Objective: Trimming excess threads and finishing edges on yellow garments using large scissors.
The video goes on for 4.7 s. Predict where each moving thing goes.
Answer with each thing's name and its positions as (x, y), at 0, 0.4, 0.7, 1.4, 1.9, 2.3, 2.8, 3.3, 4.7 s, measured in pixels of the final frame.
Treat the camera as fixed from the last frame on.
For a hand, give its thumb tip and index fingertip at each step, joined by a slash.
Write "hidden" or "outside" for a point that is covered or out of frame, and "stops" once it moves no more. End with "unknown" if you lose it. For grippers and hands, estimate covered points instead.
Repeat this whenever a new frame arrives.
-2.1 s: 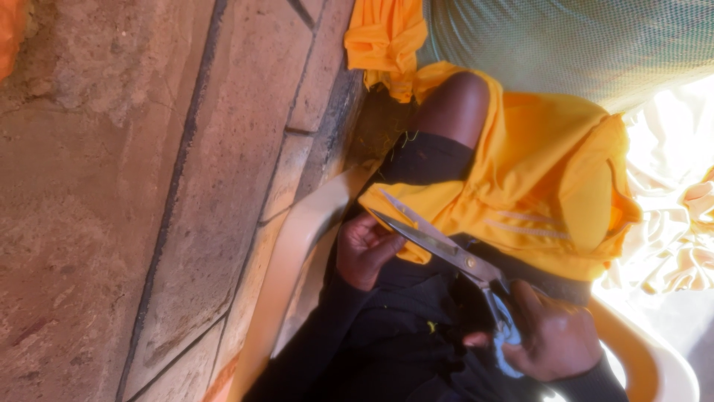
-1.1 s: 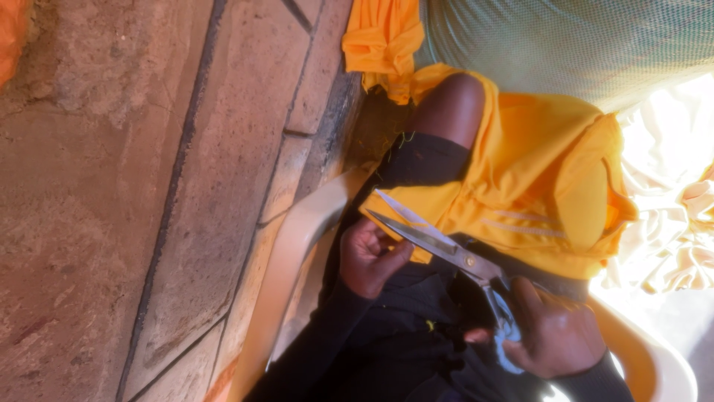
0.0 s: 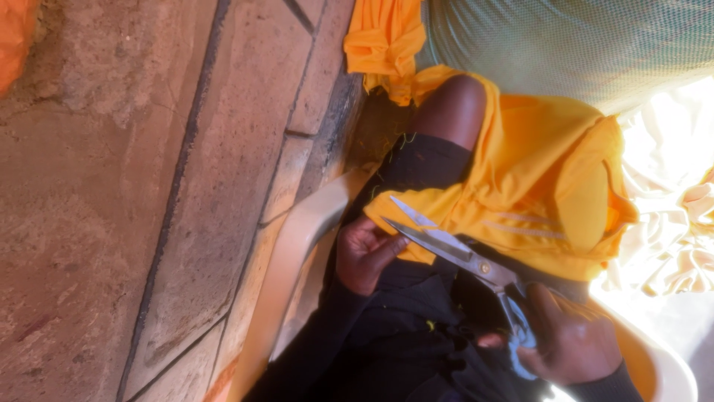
right hand: (501, 343)/(525, 292) (487, 346)/(518, 295) (484, 341)/(514, 290) (479, 347)/(505, 290) (474, 341)/(500, 265) (495, 340)/(518, 291) (482, 348)/(508, 273) (490, 352)/(517, 298) (473, 347)/(498, 266)

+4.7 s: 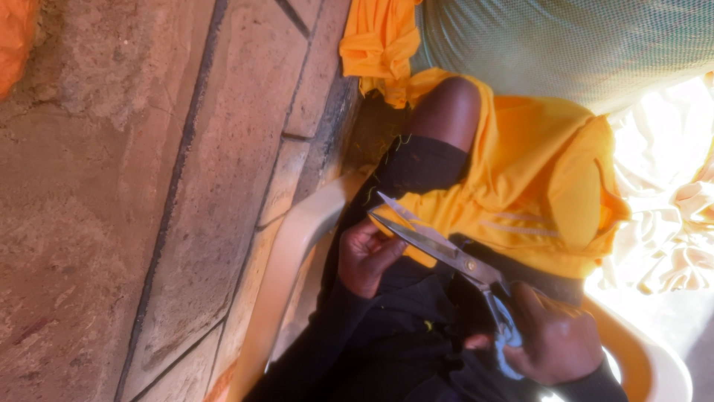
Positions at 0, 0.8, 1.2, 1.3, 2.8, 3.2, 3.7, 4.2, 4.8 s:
large scissors with blue-wrapped handle: (471, 267) (480, 274) (477, 270) (479, 270) (512, 306) (525, 323) (506, 311) (485, 301) (482, 301)
yellow garment with striped sleeves: (519, 189) (520, 189) (521, 190) (521, 190) (543, 193) stops
left hand: (407, 240)/(407, 221) (419, 248)/(415, 223) (426, 250)/(421, 229) (427, 250)/(422, 230) (422, 261)/(424, 236) (444, 281)/(440, 244) (430, 265)/(435, 244) (436, 273)/(438, 248) (441, 272)/(441, 247)
right hand: (470, 345)/(494, 264) (492, 351)/(514, 295) (487, 340)/(517, 294) (486, 338)/(516, 293) (506, 392)/(525, 339) outside/(530, 366) (508, 400)/(520, 338) (479, 382)/(522, 343) (480, 379)/(519, 352)

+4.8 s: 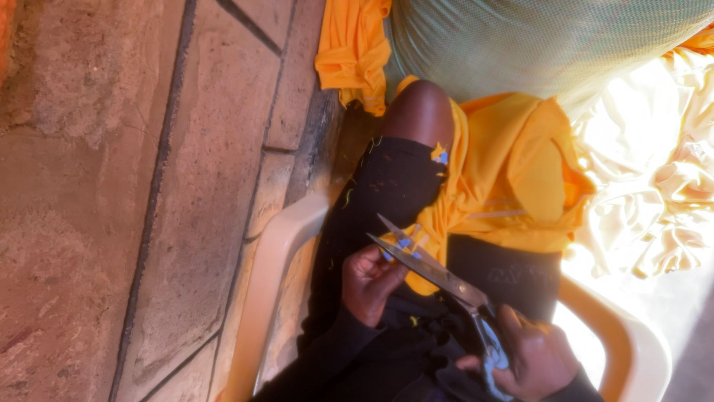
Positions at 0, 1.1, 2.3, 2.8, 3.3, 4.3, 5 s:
large scissors with blue-wrapped handle: (461, 289) (487, 295) (472, 233) (518, 263) outside (512, 180) (552, 128)
yellow garment with striped sleeves: (502, 179) (501, 177) (509, 182) (526, 211) (507, 191) (484, 167) (490, 169)
left hand: (412, 261)/(413, 238) (424, 264)/(429, 245) (443, 280)/(448, 262) (455, 218)/(473, 192) unknown
right hand: (463, 365)/(500, 336) (485, 382)/(503, 310) (447, 304)/(467, 272) (474, 334)/(476, 307) (698, 374)/(693, 345) (471, 232)/(493, 244) (525, 198)/(530, 196)

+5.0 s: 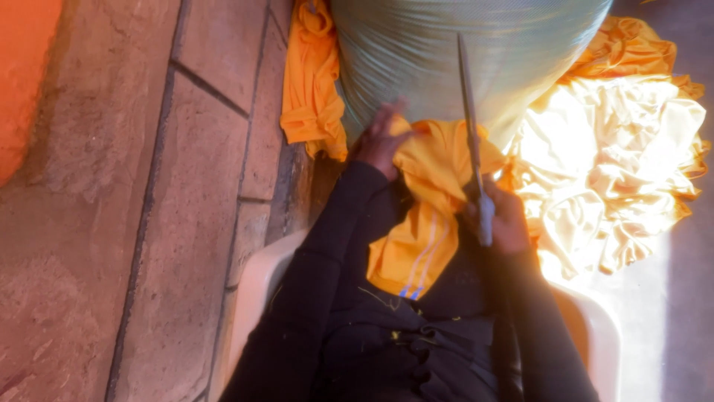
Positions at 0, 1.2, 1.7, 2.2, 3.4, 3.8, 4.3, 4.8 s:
large scissors with blue-wrapped handle: (474, 151) (499, 171) (479, 162) (482, 172) (449, 269) (455, 272) (454, 275) (451, 312)
yellow garment with striped sleeves: (435, 190) (421, 206) (422, 197) (418, 201) (410, 192) stops
left hand: (400, 167)/(405, 121) (423, 253)/(418, 228) (418, 293)/(423, 316) (407, 255)/(409, 257) (357, 250)/(373, 243) (382, 247)/(361, 215) (370, 235)/(367, 239) (354, 231)/(356, 233)
right hand: (468, 209)/(472, 207) (473, 226)/(475, 214) (454, 204)/(457, 198) (451, 227)/(453, 215) (454, 348)/(454, 319) (459, 351)/(460, 325) (459, 356)/(458, 325) (518, 383)/(484, 385)

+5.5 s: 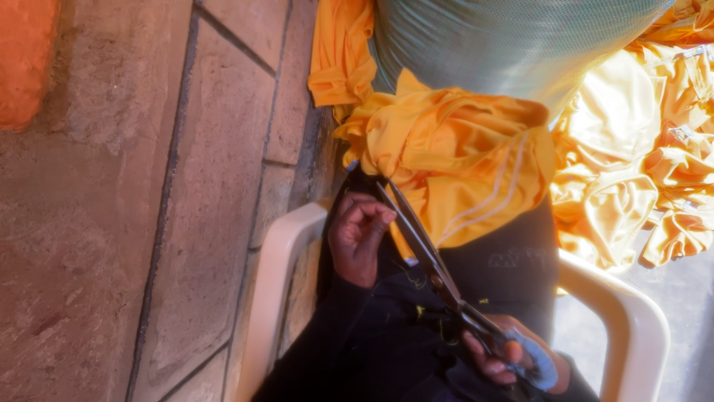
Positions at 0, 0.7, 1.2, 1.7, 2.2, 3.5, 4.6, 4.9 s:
large scissors with blue-wrapped handle: (447, 288) (477, 277) (468, 251) (494, 287) (483, 292) (492, 291) (480, 286) (485, 289)
left hand: (388, 210)/(388, 216) (396, 226)/(410, 216) (397, 213)/(405, 187) (416, 258)/(413, 224) (409, 252)/(408, 209) (421, 252)/(418, 224) (423, 254)/(420, 229) (426, 254)/(423, 227)
right hand: (517, 353)/(480, 355) (531, 365)/(498, 346) (471, 326)/(487, 311) (477, 367)/(511, 331) (473, 361)/(519, 341) (491, 351)/(527, 339) (477, 361)/(523, 343) (493, 353)/(526, 344)

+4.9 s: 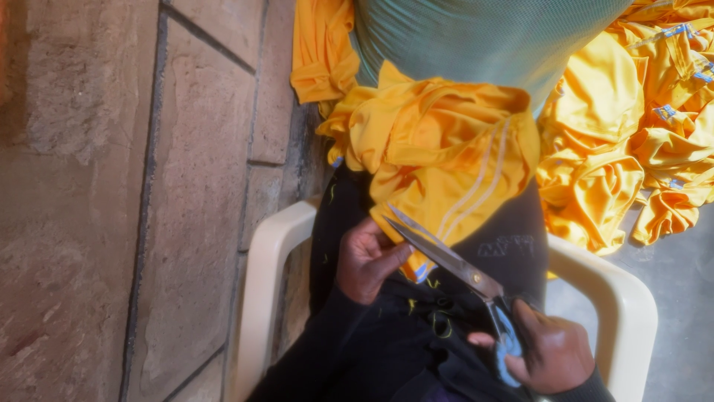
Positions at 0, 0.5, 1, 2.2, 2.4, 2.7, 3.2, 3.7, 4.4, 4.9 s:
large scissors with blue-wrapped handle: (476, 279) (482, 283) (480, 277) (486, 285) (481, 284) (484, 284) (478, 281) (477, 284) (496, 264) (508, 200)
left hand: (414, 247)/(410, 220) (409, 245)/(410, 220) (417, 249)/(418, 228) (414, 246)/(414, 217) (418, 252)/(417, 226) (406, 241)/(411, 222) (414, 248)/(415, 230) (414, 249)/(415, 234) (416, 263)/(418, 230) (362, 184)/(357, 165)
right hand: (486, 342)/(518, 331) (477, 358)/(511, 324) (476, 355)/(515, 324) (481, 364)/(505, 313) (476, 363)/(509, 325) (480, 366)/(505, 312) (475, 361)/(505, 319) (479, 351)/(513, 331) (484, 338)/(510, 310) (487, 271)/(503, 264)

